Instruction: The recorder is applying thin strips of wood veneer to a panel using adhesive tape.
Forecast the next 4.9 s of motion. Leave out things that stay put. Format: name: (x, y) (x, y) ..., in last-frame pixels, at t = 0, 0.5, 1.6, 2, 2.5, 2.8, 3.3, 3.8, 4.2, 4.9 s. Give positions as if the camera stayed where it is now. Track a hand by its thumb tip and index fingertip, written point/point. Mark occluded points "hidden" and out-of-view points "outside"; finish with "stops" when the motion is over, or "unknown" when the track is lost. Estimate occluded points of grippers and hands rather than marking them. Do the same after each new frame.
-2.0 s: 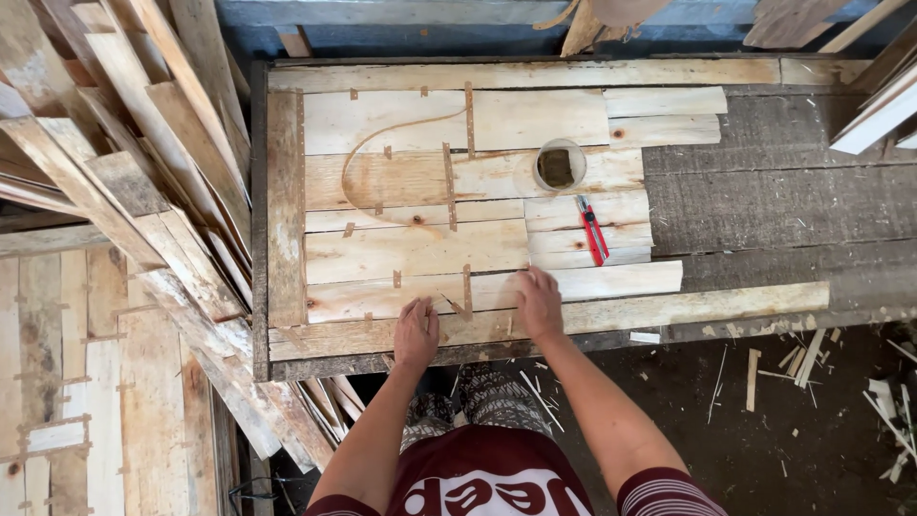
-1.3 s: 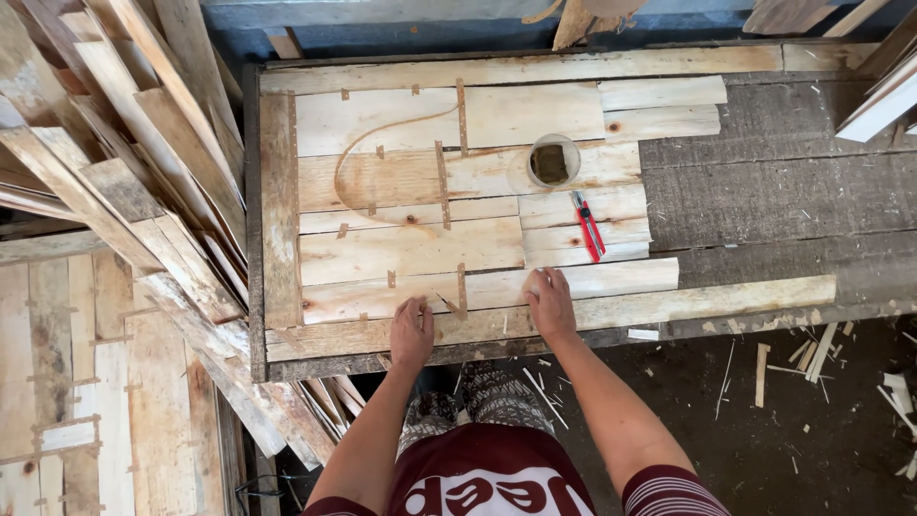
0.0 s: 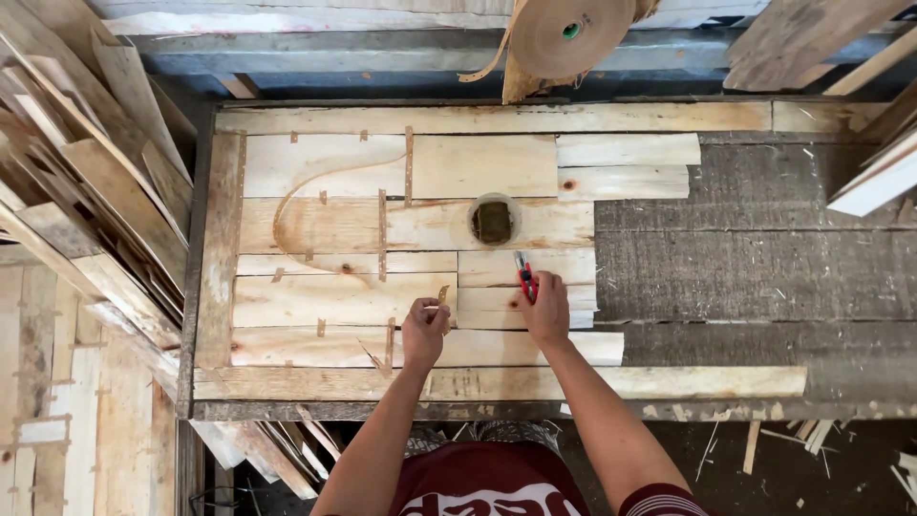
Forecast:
short brown paper tape strip: (443, 298) (447, 302) (466, 260) (503, 238) (530, 225) (536, 217) (538, 223) stops
red utility knife: (526, 280) (548, 276) (551, 298) stops
clear plastic cup with dark sponge: (494, 221) (494, 221) (526, 221) stops
left hand: (445, 306)/(439, 305) (450, 298)/(443, 298) (468, 266)/(455, 270) (503, 245)/(488, 246) (521, 237)/(517, 234) (526, 225)/(520, 226) (525, 224)/(515, 214) stops
right hand: (521, 293)/(534, 276) (537, 285)/(555, 271) (541, 235)/(551, 224) (520, 235)/(515, 234) (539, 219)/(541, 221) (551, 207)/(555, 209) (530, 222)/(548, 207) (525, 223)/(543, 216) stops

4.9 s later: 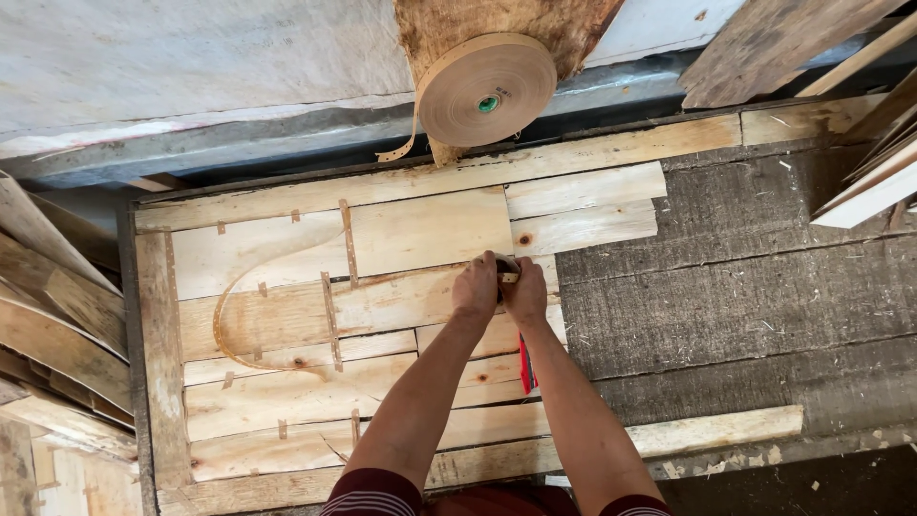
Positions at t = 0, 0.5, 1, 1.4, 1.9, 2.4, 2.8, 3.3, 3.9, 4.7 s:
short brown paper tape strip: (509, 277) (507, 275) (505, 275) (493, 286) (486, 298) (483, 303) (481, 308) (472, 343) (458, 358) (448, 393)
left hand: (492, 280)/(485, 264) (489, 279)/(484, 263) (498, 277)/(485, 280) (490, 301)/(482, 297) (478, 326)/(473, 318) (468, 337)/(464, 330) (469, 339)/(465, 332) (465, 373)/(464, 367) (407, 394)/(407, 382) (413, 376)/(413, 343)
right hand: (495, 277)/(513, 265) (498, 279)/(514, 265) (495, 271)/(515, 267) (495, 272)/(513, 268) (493, 274)/(514, 266) (515, 260)/(525, 252) (497, 287)/(503, 277) (478, 318)/(482, 314) (454, 347)/(457, 349) (455, 378)/(455, 384)

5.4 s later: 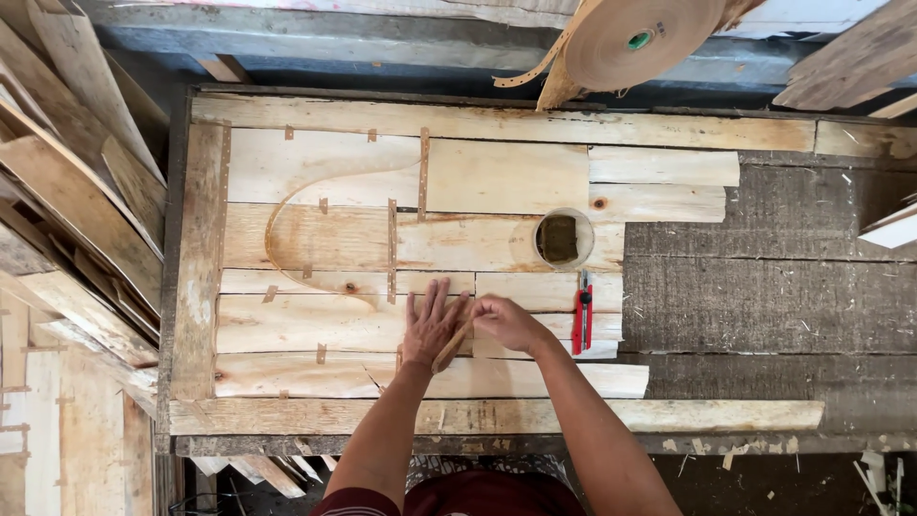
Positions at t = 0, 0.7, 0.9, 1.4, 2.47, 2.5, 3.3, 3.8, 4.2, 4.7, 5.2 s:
short brown paper tape strip: (457, 337) (474, 302) stops
right hand: (473, 321)/(476, 324) (483, 273)/(487, 271) (485, 271)/(490, 270) (480, 266)/(487, 265) (481, 265)/(487, 263) (481, 265)/(487, 263) (481, 269)/(493, 261) (473, 263)/(492, 262) (490, 268)/(502, 270) (476, 266)/(500, 270) (474, 274)/(498, 271)

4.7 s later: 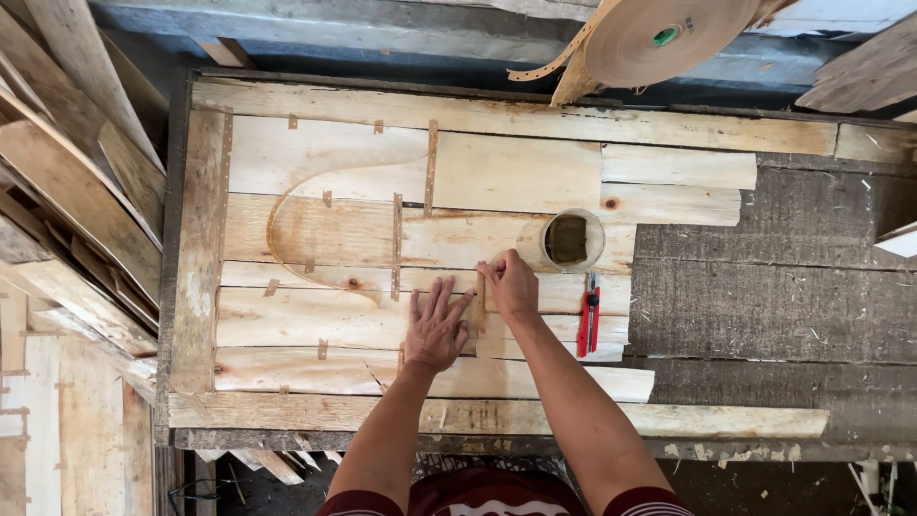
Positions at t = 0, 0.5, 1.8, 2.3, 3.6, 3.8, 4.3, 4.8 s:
right hand: (477, 264)/(501, 269) (475, 272)/(499, 270) (479, 293)/(502, 276) (476, 296)/(499, 274) (474, 309)/(495, 277) (474, 314)/(493, 277) (474, 319)/(490, 277) (476, 332)/(483, 271)

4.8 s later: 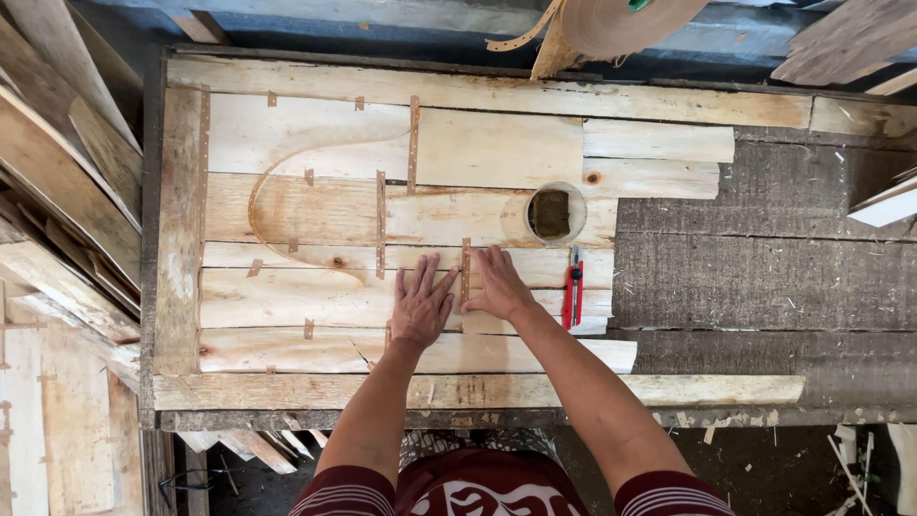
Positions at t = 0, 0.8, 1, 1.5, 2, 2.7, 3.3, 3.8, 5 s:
left hand: (452, 296)/(455, 266) (450, 297)/(455, 266) (451, 296)/(454, 265) (448, 296)/(452, 263) (446, 296)/(449, 264) (445, 296)/(450, 266) (446, 296)/(450, 265) (446, 297)/(449, 266) (453, 308)/(430, 261)
right hand: (463, 313)/(468, 252) (464, 290)/(485, 267) (462, 289)/(480, 262) (459, 277)/(483, 263) (456, 266)/(484, 257) (454, 256)/(481, 260) (449, 240)/(477, 259) (450, 242)/(477, 258) (456, 282)/(485, 272)

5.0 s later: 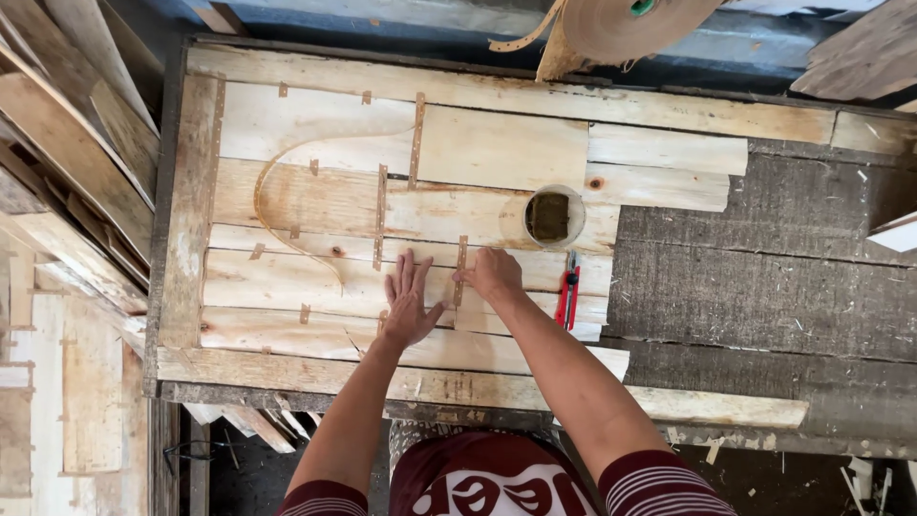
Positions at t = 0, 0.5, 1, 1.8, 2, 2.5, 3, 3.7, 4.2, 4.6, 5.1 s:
left hand: (447, 306)/(428, 258) (446, 309)/(431, 257) (454, 304)/(424, 254) (457, 306)/(431, 254) (457, 306)/(432, 253) (457, 306)/(431, 254) (457, 304)/(432, 254) (457, 305)/(430, 254) (457, 305)/(432, 255) (431, 294)/(431, 252) (428, 308)/(432, 259)
right hand: (451, 280)/(482, 272) (451, 285)/(479, 276) (455, 299)/(478, 265) (452, 292)/(479, 267) (450, 283)/(478, 271) (450, 265)/(482, 270) (451, 249)/(482, 269) (451, 238)/(474, 268) (458, 231)/(471, 266) (461, 264)/(472, 266) (469, 295)/(471, 287)

